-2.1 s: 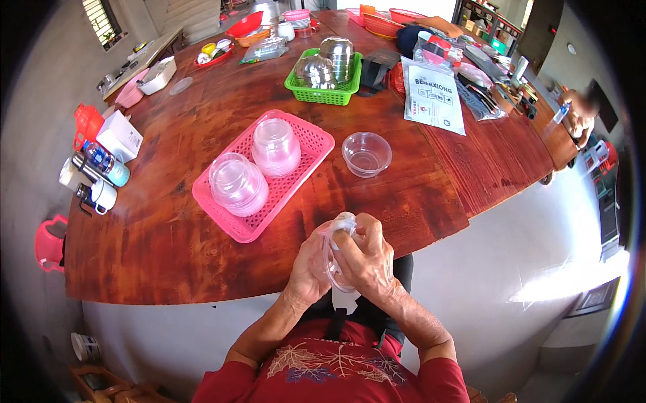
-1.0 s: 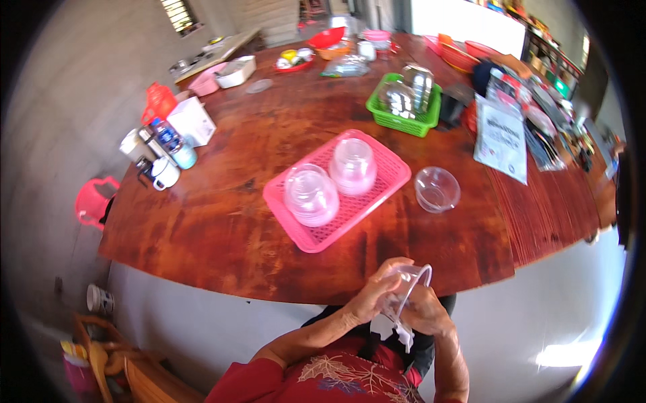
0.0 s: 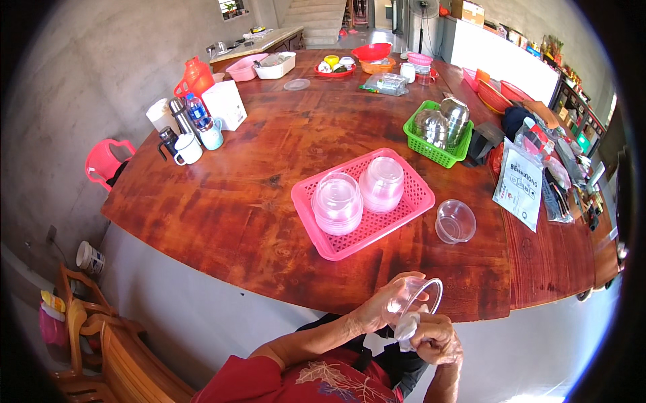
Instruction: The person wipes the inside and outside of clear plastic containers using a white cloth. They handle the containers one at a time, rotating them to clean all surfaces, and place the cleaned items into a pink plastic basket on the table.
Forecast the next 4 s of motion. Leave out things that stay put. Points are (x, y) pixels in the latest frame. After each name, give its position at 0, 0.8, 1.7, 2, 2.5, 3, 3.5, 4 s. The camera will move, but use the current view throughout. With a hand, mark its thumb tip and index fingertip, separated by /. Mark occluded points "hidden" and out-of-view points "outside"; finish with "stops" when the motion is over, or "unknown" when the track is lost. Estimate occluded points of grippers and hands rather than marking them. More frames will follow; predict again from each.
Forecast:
clear plastic container: (416, 300) (411, 308) (402, 300) (398, 301) (399, 308) (393, 304) (398, 300) (403, 300)
white cloth: (407, 328) (434, 295) (414, 302) (415, 293) (391, 302) (391, 295) (388, 313) (390, 297)
left hand: (399, 277)/(421, 276) (401, 296)/(417, 277) (389, 274)/(408, 268) (383, 271)/(405, 271) (384, 285)/(403, 279) (380, 275)/(401, 278) (387, 279)/(402, 271) (393, 288)/(405, 269)
right hand: (424, 344)/(419, 345) (422, 301)/(438, 282) (417, 315)/(437, 294) (405, 311)/(419, 284) (384, 318)/(393, 308) (388, 305)/(396, 291) (388, 314)/(406, 293) (384, 305)/(398, 283)

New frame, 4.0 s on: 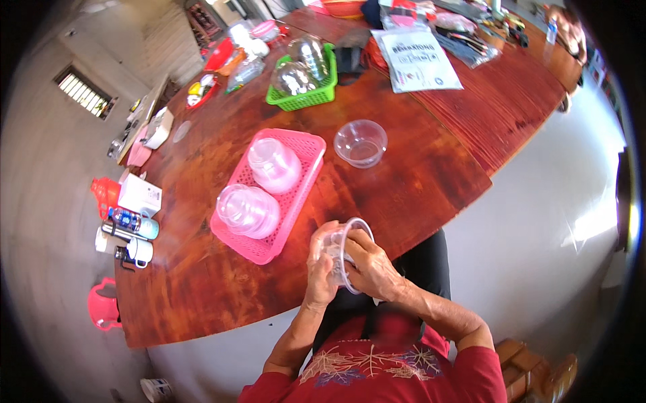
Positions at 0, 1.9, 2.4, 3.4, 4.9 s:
clear plastic container: (348, 255) (382, 246) (354, 239) (341, 234) (386, 219)
white cloth: (341, 258) (405, 236) (401, 241) (366, 260) (415, 211)
left hand: (321, 256)/(334, 225) (351, 239)/(346, 216) (353, 235)/(355, 222) (348, 226)/(358, 222) (367, 226)/(350, 210)
right hand: (343, 267)/(338, 241) (398, 236)/(401, 224) (383, 249)/(389, 233) (352, 277)/(365, 242) (401, 228)/(413, 199)

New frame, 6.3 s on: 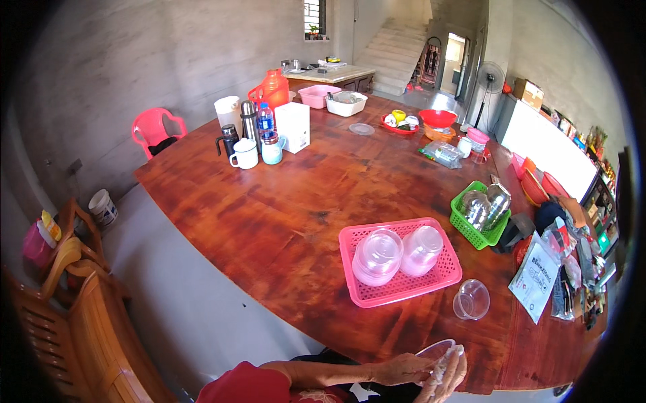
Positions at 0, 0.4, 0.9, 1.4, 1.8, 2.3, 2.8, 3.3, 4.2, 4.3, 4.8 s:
clear plastic container: (436, 361) (447, 375) (433, 354) (437, 349) (431, 353) (428, 360) (426, 349) (432, 351) (429, 361) (429, 364) (441, 365)
white cloth: (447, 363) (457, 369) (456, 357) (464, 354) (425, 360) (449, 359) (452, 363) (427, 362) (440, 373) (432, 374) (464, 363)
left hand: (428, 380)/(445, 362) (430, 386)/(448, 381) (429, 349)/(449, 346) (433, 345)/(448, 341) (417, 352)/(429, 353) (410, 341)/(429, 353) (414, 332)/(429, 336) (419, 355)/(428, 354) (424, 354)/(423, 329) (425, 356)/(427, 336) (429, 360)/(440, 337)
right hand: (438, 372)/(457, 349) (482, 366)/(473, 344) (440, 365)/(447, 360) (450, 365)/(467, 348) (408, 375)/(419, 357) (460, 356)/(454, 345) (440, 374)/(459, 356) (412, 376)/(428, 360) (428, 377)/(446, 367) (421, 376)/(438, 368) (471, 372)/(469, 355)

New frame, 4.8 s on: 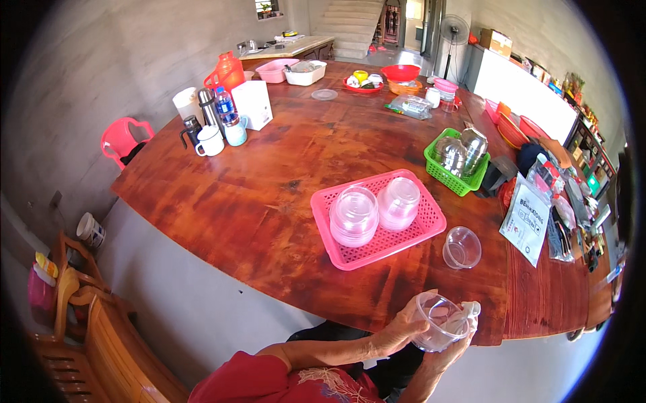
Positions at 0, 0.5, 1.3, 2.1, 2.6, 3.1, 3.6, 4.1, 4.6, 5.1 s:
clear plastic container: (440, 321) (415, 286) (401, 319) (407, 329) (406, 336) (414, 335) (411, 338) (406, 340) (402, 334) (405, 328)
white cloth: (464, 316) (422, 335) (428, 317) (391, 323) (387, 358) (430, 311) (411, 331) (425, 314) (418, 324) (419, 317)
left hand: (425, 318)/(435, 291) (404, 292)/(407, 260) (402, 316)/(410, 293) (394, 329)/(412, 299) (392, 330)/(416, 309) (404, 333)/(419, 304) (404, 334)/(413, 308) (403, 327)/(416, 311) (395, 351)/(418, 296) (401, 308)/(414, 297)
right hand: (474, 325)/(469, 307) (425, 337)/(435, 324) (410, 337)/(437, 308) (388, 331)/(404, 312) (386, 352)/(386, 333) (419, 323)/(445, 303) (405, 331)/(423, 322) (413, 321)/(434, 305) (408, 325)/(417, 319) (411, 317)/(426, 313)

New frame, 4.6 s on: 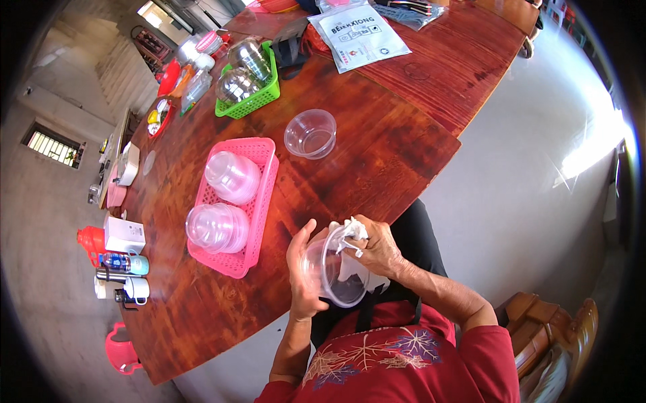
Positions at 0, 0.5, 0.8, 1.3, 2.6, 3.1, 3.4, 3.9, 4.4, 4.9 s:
clear plastic container: (336, 267) (330, 262) (324, 250) (332, 256) (332, 264) (319, 265) (333, 262) (308, 227) (312, 206) (328, 202)
white cloth: (349, 236) (340, 231) (353, 232) (338, 265) (326, 265) (345, 272) (341, 269) (347, 253) (355, 209) (354, 183)
left hand: (329, 300)/(305, 228) (291, 263)/(313, 226) (277, 244)/(310, 224) (304, 254)/(320, 230) (303, 268)/(316, 229) (288, 263)/(307, 229) (323, 269)/(320, 229) (276, 242)/(285, 214) (280, 223)/(298, 197) (296, 216)/(312, 182)
right hand: (341, 248)/(343, 233) (334, 240)/(343, 221) (348, 250)/(349, 220) (351, 278)/(333, 264) (340, 268)/(331, 252) (349, 285)/(339, 267) (347, 273)/(340, 261) (350, 264)/(348, 240) (345, 218)/(346, 200) (355, 188)/(344, 184)

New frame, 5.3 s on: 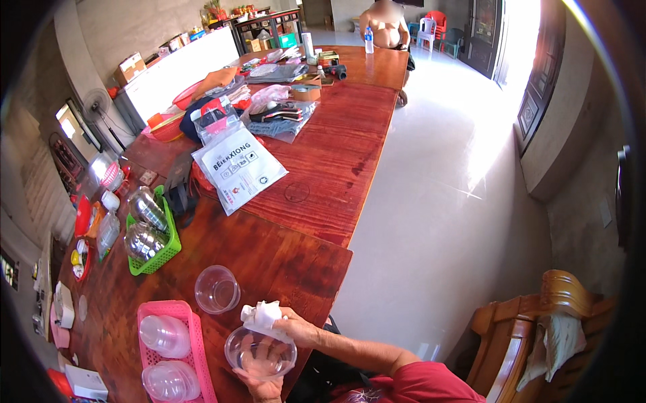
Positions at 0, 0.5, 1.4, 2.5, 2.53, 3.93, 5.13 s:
clear plastic container: (260, 353) (248, 350) (284, 375) (261, 363) (263, 363) (249, 360) (254, 366)
white cloth: (262, 317) (275, 358) (290, 340) (264, 377) (264, 377) (281, 366) (268, 375)
left hand: (235, 369)/(247, 335) (236, 361)/(230, 340) (270, 397)/(276, 385) (294, 374)/(286, 368) (294, 375)/(286, 369) (264, 374)/(257, 370) (235, 381)/(238, 358)
right hand: (270, 325)/(254, 318) (285, 367)/(272, 344) (294, 347)/(283, 338) (273, 396)/(254, 379) (273, 395)/(254, 378) (295, 372)/(275, 362) (290, 376)/(269, 369)

